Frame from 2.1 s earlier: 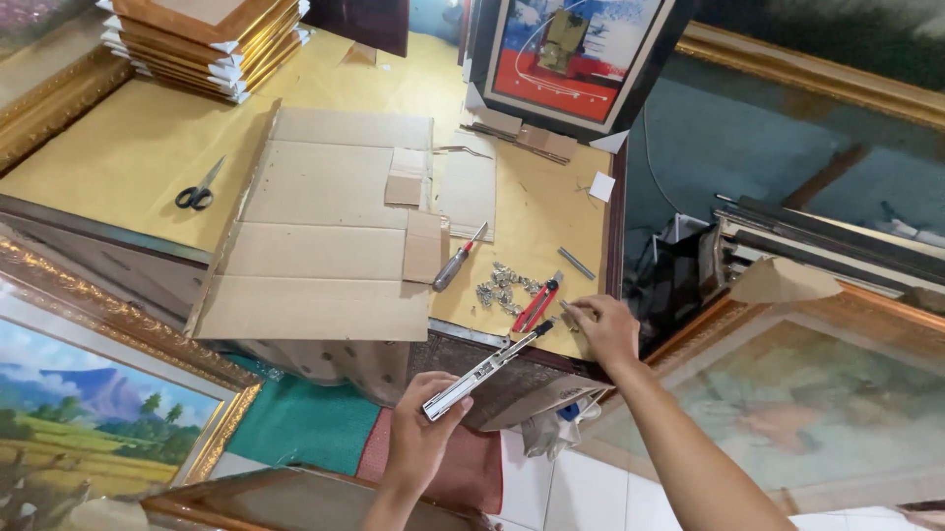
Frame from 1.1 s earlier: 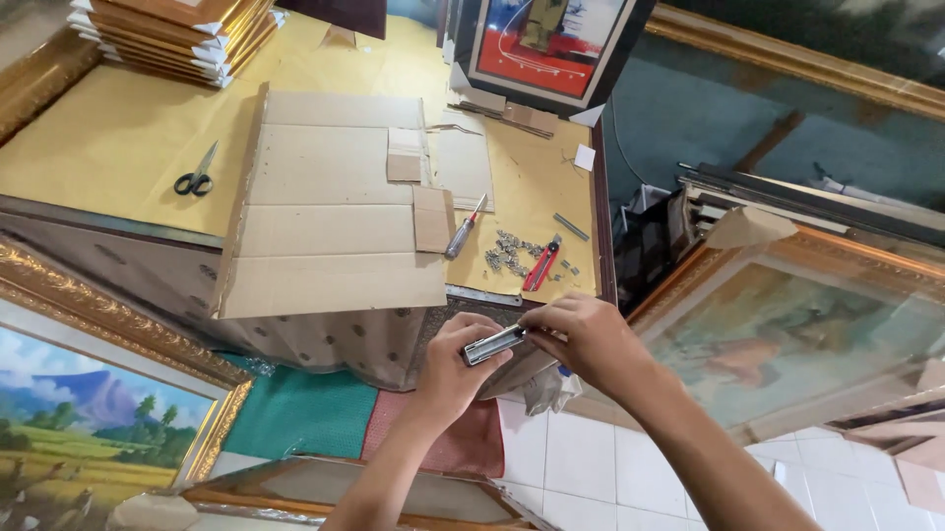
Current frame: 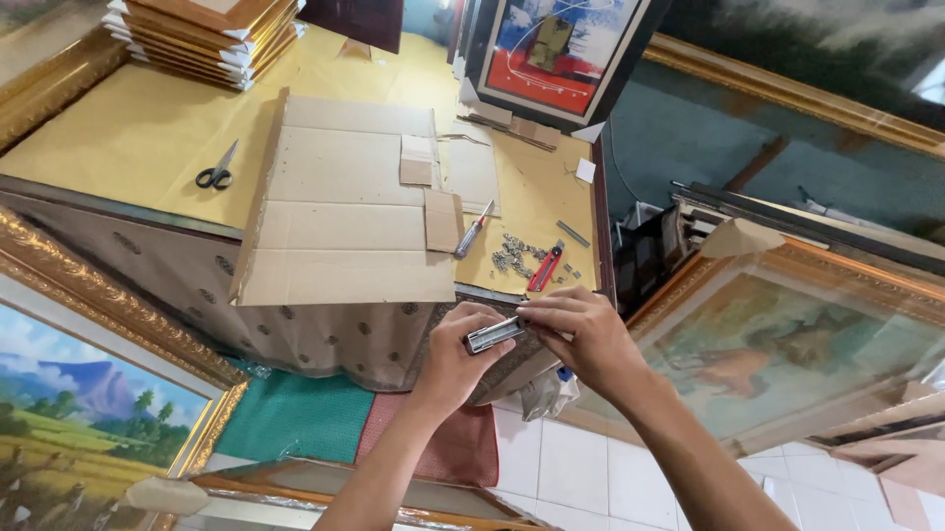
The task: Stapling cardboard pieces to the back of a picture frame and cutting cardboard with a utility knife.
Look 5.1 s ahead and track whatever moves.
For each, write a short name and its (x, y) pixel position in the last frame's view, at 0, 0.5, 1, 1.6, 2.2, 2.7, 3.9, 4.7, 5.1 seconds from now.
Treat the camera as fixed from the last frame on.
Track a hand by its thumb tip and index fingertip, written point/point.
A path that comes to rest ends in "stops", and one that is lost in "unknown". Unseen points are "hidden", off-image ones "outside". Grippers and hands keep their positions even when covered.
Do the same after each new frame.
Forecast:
metal staple gun: (495, 335) (500, 328) (512, 327) (503, 321) (367, 369) (278, 398) (230, 487) (221, 461) (296, 367)
framed yellow rose painting: (295, 499) (295, 499) (295, 499) (295, 499) (295, 499) (347, 501) outside outside (373, 501)
left hand: (515, 346)/(507, 332) (508, 348)/(503, 333) (512, 346)/(507, 332) (506, 342)/(501, 331) (383, 343)/(375, 345) (132, 466)/(135, 457) (84, 510)/(117, 515) outside/(102, 527) (303, 428)/(279, 419)
right hand: (532, 325)/(522, 318) (582, 281)/(587, 254) (633, 287)/(588, 262) (573, 309)/(529, 323) (365, 412)/(362, 326) (289, 405)/(279, 400) (195, 447)/(221, 475) (200, 464)/(205, 474) (284, 374)/(273, 366)

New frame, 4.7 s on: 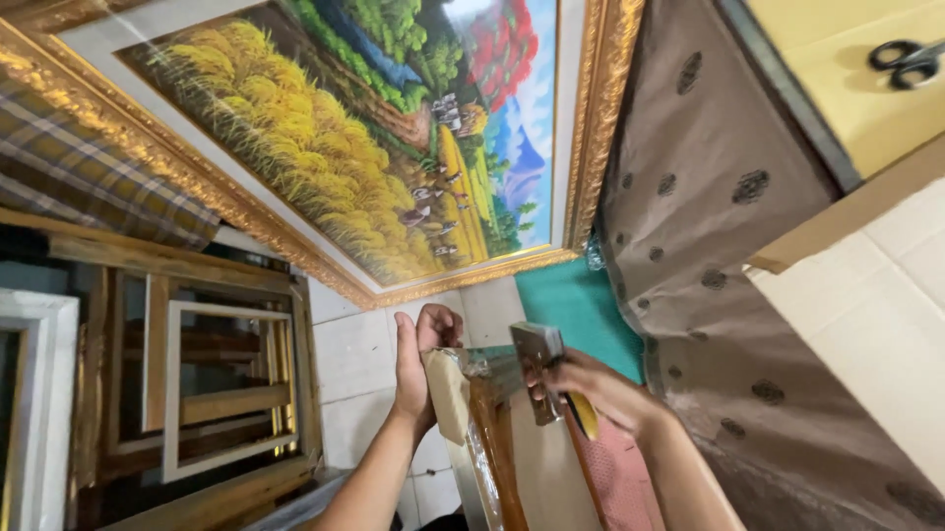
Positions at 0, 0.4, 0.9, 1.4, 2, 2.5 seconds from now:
metal staple gun: (543, 372) (723, 418) outside outside stops
framed yellow rose painting: (495, 465) (599, 505) outside outside outside hidden
left hand: (396, 313)/(446, 325) (648, 483)/(640, 443) outside outside/(706, 528) outside unknown
right hand: (538, 376)/(526, 369) (735, 451)/(717, 402) outside outside outside unknown

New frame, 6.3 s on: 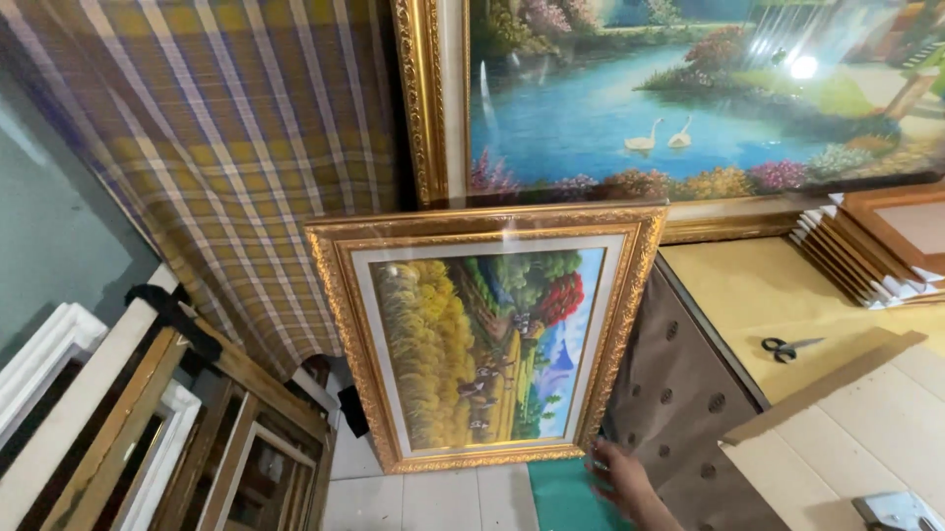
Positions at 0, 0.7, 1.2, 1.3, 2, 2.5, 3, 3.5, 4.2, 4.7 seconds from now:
metal staple gun: (893, 512) (893, 512) (893, 512) (893, 512) (893, 512) (893, 512) (893, 512) (893, 512) (915, 511) outside
gold-framed rice field painting: (480, 347) (487, 321) (468, 322) (453, 318) (475, 369) outside outside (709, 512) hidden hidden
large cardboard sheet: (849, 442) (849, 442) (849, 442) (849, 442) (849, 442) (849, 442) (849, 442) (849, 442) (849, 442) (903, 465)
left hand: (316, 469)/(323, 480) (314, 222)/(307, 229) (267, 252)/(279, 254) (259, 230)/(271, 234) (413, 188)/(422, 206) (587, 260)/(575, 280) (659, 279)/(660, 297) (757, 297)/(766, 295) (941, 494)/(918, 455) (861, 466)/(881, 429)
right hand: (602, 441)/(596, 443) (683, 204)/(674, 222) (722, 228)/(694, 236) (735, 236)/(701, 243) outside unknown

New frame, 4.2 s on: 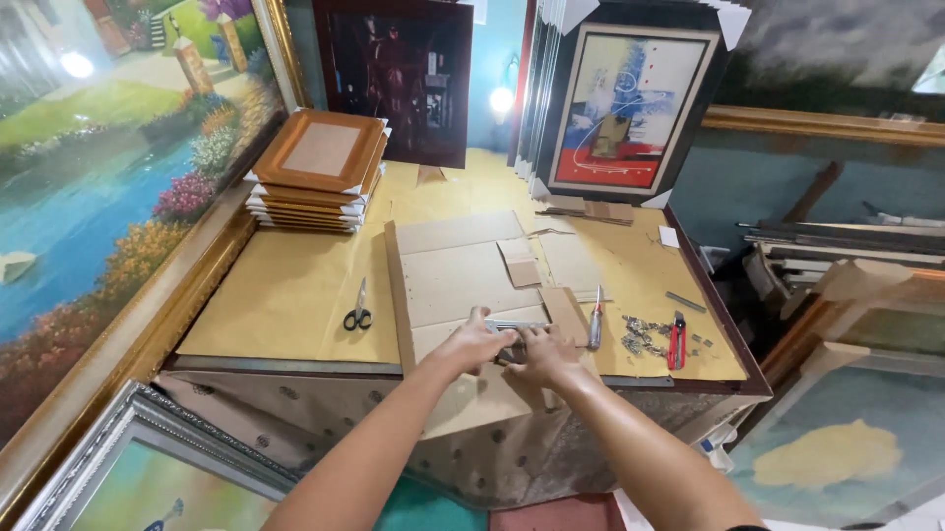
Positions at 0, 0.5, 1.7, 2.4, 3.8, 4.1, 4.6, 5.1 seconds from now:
metal staple gun: (512, 339) (537, 302) (603, 270) (586, 255) stops
large cardboard sheet: (465, 302) (481, 311) (477, 315) (476, 316) (460, 324) (427, 310) (415, 323) (424, 322)
black-handled scissors: (359, 310) (359, 310) (359, 310) (373, 317) (551, 357) (523, 343) (542, 279) (562, 271)
cardboard strip with creased end: (570, 260) (570, 260) (570, 260) (570, 260) (570, 260) (570, 260) (570, 260) (553, 239)
small folded cardboard scrap: (518, 263) (518, 263) (569, 256) (575, 239) stops
left hand: (520, 337)/(486, 316) (480, 350)/(460, 316) (382, 351)/(387, 325) (377, 344)/(374, 318) (507, 402)/(516, 438) (498, 377)/(500, 382) (517, 320)/(512, 303) (521, 316)/(517, 299)
right hand: (510, 369)/(519, 332) (530, 320)/(552, 300) (552, 257)/(572, 243) (485, 332)/(490, 321) (553, 368)/(562, 361) (522, 354)/(515, 359) (550, 280)/(554, 266) (553, 279)/(573, 280)

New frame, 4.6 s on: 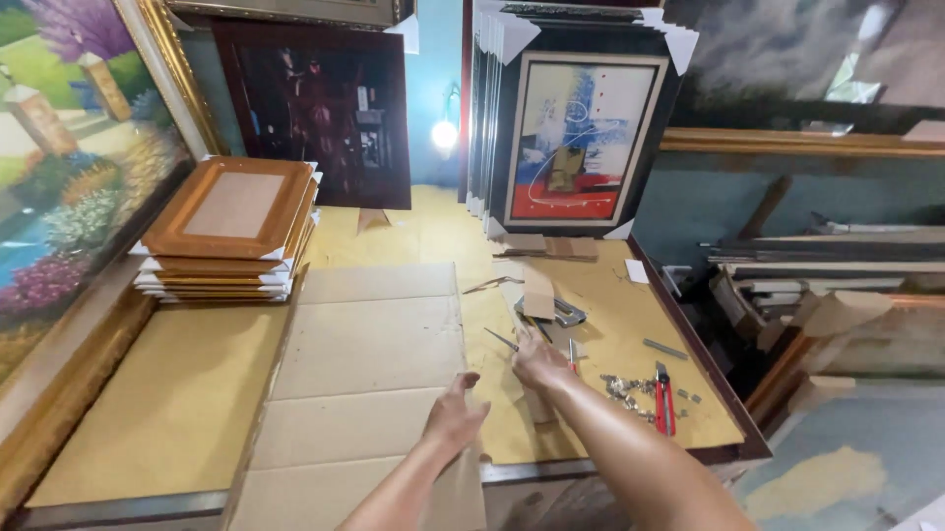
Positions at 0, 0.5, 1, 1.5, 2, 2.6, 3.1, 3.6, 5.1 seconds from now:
black-handled scissors: (511, 345) (532, 325) (522, 309) (470, 263) (488, 376) (468, 405) (408, 447) (401, 447) (432, 405)
cardboard strip with creased end: (520, 299) (519, 285) (514, 280) (477, 258) (371, 352) (366, 343) (357, 346) (343, 335) (404, 350)
left hand: (486, 403)/(478, 378) (490, 396)/(484, 374) (491, 398)/(483, 372) (480, 382)/(475, 367) (373, 364)/(371, 374) (380, 365)/(381, 364) (370, 370)/(366, 373) (362, 369)/(356, 366) (425, 379)/(421, 379)
right hand: (521, 350)/(523, 329) (524, 337)/(547, 336) (541, 318)/(539, 325) (497, 281)/(498, 271) (488, 394)/(489, 377) (459, 427)/(461, 415) (411, 478)/(399, 450) (407, 472)/(399, 437) (415, 407)/(426, 411)

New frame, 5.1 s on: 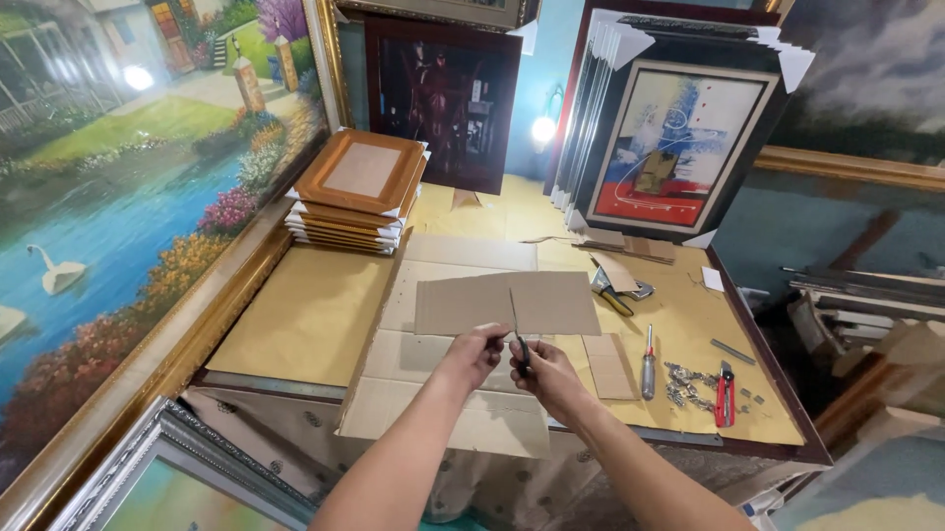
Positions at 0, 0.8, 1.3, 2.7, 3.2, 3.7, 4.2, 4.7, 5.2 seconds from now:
black-handled scissors: (520, 345) (537, 333) (515, 371) (497, 372) stops
cardboard strip with creased end: (495, 304) (509, 319) (441, 330) (428, 350) stops
square cardboard piece: hidden hidden (541, 347) (595, 297) (937, 456) outside outside outside outside
left hand: (510, 330)/(506, 330) (522, 352)/(515, 354) (487, 338)/(482, 343) (605, 395)/(605, 379) outside/(785, 501) outside outside/(895, 489) outside/(923, 499) outside/(933, 519)
right hand: (509, 341)/(513, 351) (526, 332)/(529, 345) (500, 361)/(513, 378) (630, 306)/(630, 295) outside outside outside outside outside

